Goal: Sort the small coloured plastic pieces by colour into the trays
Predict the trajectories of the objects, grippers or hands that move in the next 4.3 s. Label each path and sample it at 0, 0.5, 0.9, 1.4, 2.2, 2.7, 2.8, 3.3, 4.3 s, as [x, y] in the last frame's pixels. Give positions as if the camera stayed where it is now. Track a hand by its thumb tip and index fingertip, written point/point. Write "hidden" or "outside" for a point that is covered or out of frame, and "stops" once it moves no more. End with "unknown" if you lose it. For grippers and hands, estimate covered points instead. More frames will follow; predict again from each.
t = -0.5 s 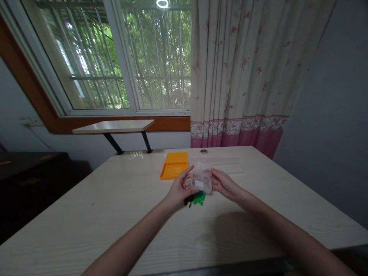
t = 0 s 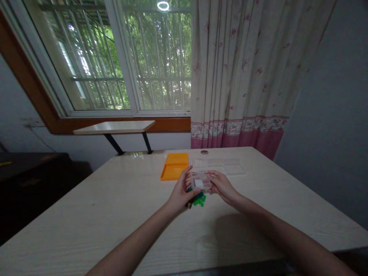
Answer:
clear hinged plastic box: [201, 182] [242, 155] [250, 164] [251, 164] [246, 163] [240, 164] stops
orange hinged case: [175, 166] [175, 166] [175, 166] [178, 165] [174, 166] [168, 166] stops
clear hinged plastic box: [198, 165] [198, 165] [198, 165] [198, 165] [197, 168] [191, 168] stops
clear hinged plastic box: [216, 166] [216, 166] [216, 166] [216, 166] [215, 167] [208, 167] stops
clear hinged plastic box: [233, 166] [233, 166] [233, 166] [233, 166] [232, 166] [226, 167] [225, 167] stops
left hand: [200, 190]/[192, 167] [179, 177]/[181, 173] [176, 178]/[178, 176] [179, 179]/[181, 178] [187, 178]/[188, 176] [180, 178]/[180, 178] stops
right hand: [206, 175]/[206, 175] [245, 155]/[242, 156] [258, 165]/[257, 167] [250, 171]/[247, 166] [244, 173]/[243, 174] [236, 173]/[235, 175] [235, 174]/[234, 175] [235, 174]/[234, 176] [219, 174]/[215, 171]

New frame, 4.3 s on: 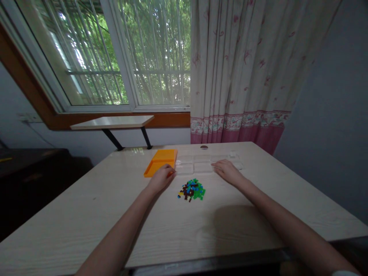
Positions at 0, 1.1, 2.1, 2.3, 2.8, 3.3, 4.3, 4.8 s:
long green plastic brick: hidden hidden hidden hidden hidden [206, 191] [199, 183] [199, 180]
left hand: [175, 173]/[176, 174] [175, 174]/[176, 171] [179, 173]/[181, 172] [188, 179]/[190, 180] [197, 190]/[200, 181] [200, 192]/[203, 184] [198, 186]/[199, 185] [196, 182]/[196, 181]
right hand: [216, 169]/[212, 166] [236, 165]/[234, 164] [228, 170]/[227, 172] [212, 187]/[208, 187] [208, 195]/[204, 193] [208, 193]/[206, 192] [201, 186]/[201, 183] [202, 183]/[202, 181]

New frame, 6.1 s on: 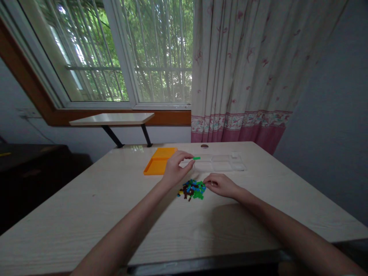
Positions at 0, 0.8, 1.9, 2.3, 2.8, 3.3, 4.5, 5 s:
long green plastic brick: [197, 158] [196, 169] [213, 166] [216, 163] [211, 164] [207, 171] stops
left hand: [192, 162]/[192, 160] [192, 173]/[193, 170] [190, 174]/[191, 173] [185, 179]/[187, 182] [188, 183]/[188, 185] [187, 184]/[187, 186] [199, 184]/[200, 182] [200, 182]/[199, 179]
right hand: [207, 185]/[204, 184] [207, 186]/[199, 181] [216, 169]/[214, 166] [219, 167]/[217, 164] [214, 166]/[213, 164] [212, 171]/[210, 171] [201, 184]/[201, 185] [203, 181]/[202, 179]

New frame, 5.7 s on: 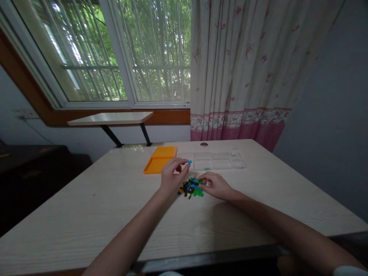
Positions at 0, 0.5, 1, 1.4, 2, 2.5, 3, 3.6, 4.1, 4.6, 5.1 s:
small blue plastic brick: [190, 162] [189, 162] [185, 164] [182, 165] [178, 166] stops
dark brown plastic brick: [201, 182] [201, 182] [200, 180] [201, 177] [200, 177] [201, 176] [196, 171] [187, 160] [180, 158] [162, 162] [164, 167]
left hand: [189, 165]/[189, 164] [188, 165]/[188, 164] [182, 163]/[181, 161] [192, 173]/[193, 171] [199, 181]/[200, 180] [199, 178]/[199, 176] [193, 173]/[195, 171] [184, 164]/[185, 163] [178, 160]/[177, 159] [161, 163]/[159, 164] [191, 174]/[193, 174]
right hand: [201, 186]/[198, 180] [201, 185]/[197, 182] [202, 182]/[199, 180] [203, 177]/[201, 176] [202, 176]/[203, 179] [203, 174]/[204, 179] [206, 173]/[205, 177] [210, 177]/[209, 179] [209, 178]/[206, 179] [208, 180]/[203, 180] [207, 181]/[205, 180]

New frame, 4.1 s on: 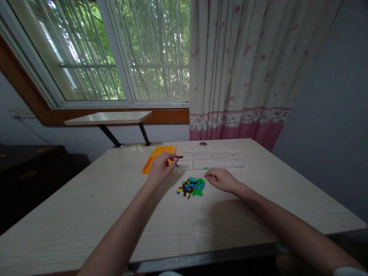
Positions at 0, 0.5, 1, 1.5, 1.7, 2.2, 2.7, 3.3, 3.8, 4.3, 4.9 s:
dark brown plastic brick: [179, 157] [161, 161] [163, 167] stops
tiny cream plastic brick: hidden hidden hidden [202, 180] [201, 179] [201, 180] [220, 158] [218, 160] [222, 160] [221, 162] [220, 164]
left hand: [177, 160]/[176, 158] [160, 163]/[158, 163] [190, 174]/[192, 174] [203, 183]/[201, 184] [203, 181]/[200, 184] [202, 181]/[200, 184] [187, 179]/[189, 179] [180, 180]/[181, 183] [181, 193]/[178, 189] [182, 193]/[180, 190] [181, 192]/[183, 191]
right hand: [208, 178]/[205, 178] [208, 179]/[203, 179] [206, 180]/[204, 180] [204, 183]/[201, 181] [204, 182]/[200, 181] [205, 181]/[203, 182] [222, 160]/[221, 160] [221, 161]/[220, 161] [224, 160]/[223, 160] [222, 162]/[220, 163] [205, 184]/[203, 186]

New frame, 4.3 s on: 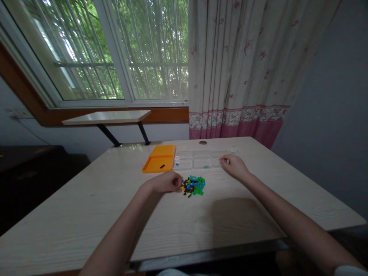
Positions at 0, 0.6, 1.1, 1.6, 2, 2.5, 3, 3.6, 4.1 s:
small yellow plastic brick: [182, 188] [184, 188] [184, 188] [192, 185] [198, 183] [198, 181] [216, 161] [215, 160] [237, 157]
left hand: [181, 192]/[180, 189] [181, 191]/[183, 190] [180, 189]/[182, 189] [192, 184]/[190, 184] [199, 183]/[197, 184] [198, 183]/[198, 181] [180, 184]/[180, 187] [180, 189]/[180, 189] [181, 184]/[179, 186]
right hand: [222, 161]/[220, 161] [205, 183]/[202, 185] [205, 184]/[201, 185] [203, 183]/[201, 184] [201, 184]/[199, 183] [202, 183]/[201, 183] [217, 163]/[215, 162] [218, 162]/[216, 161] [239, 157]/[239, 157]

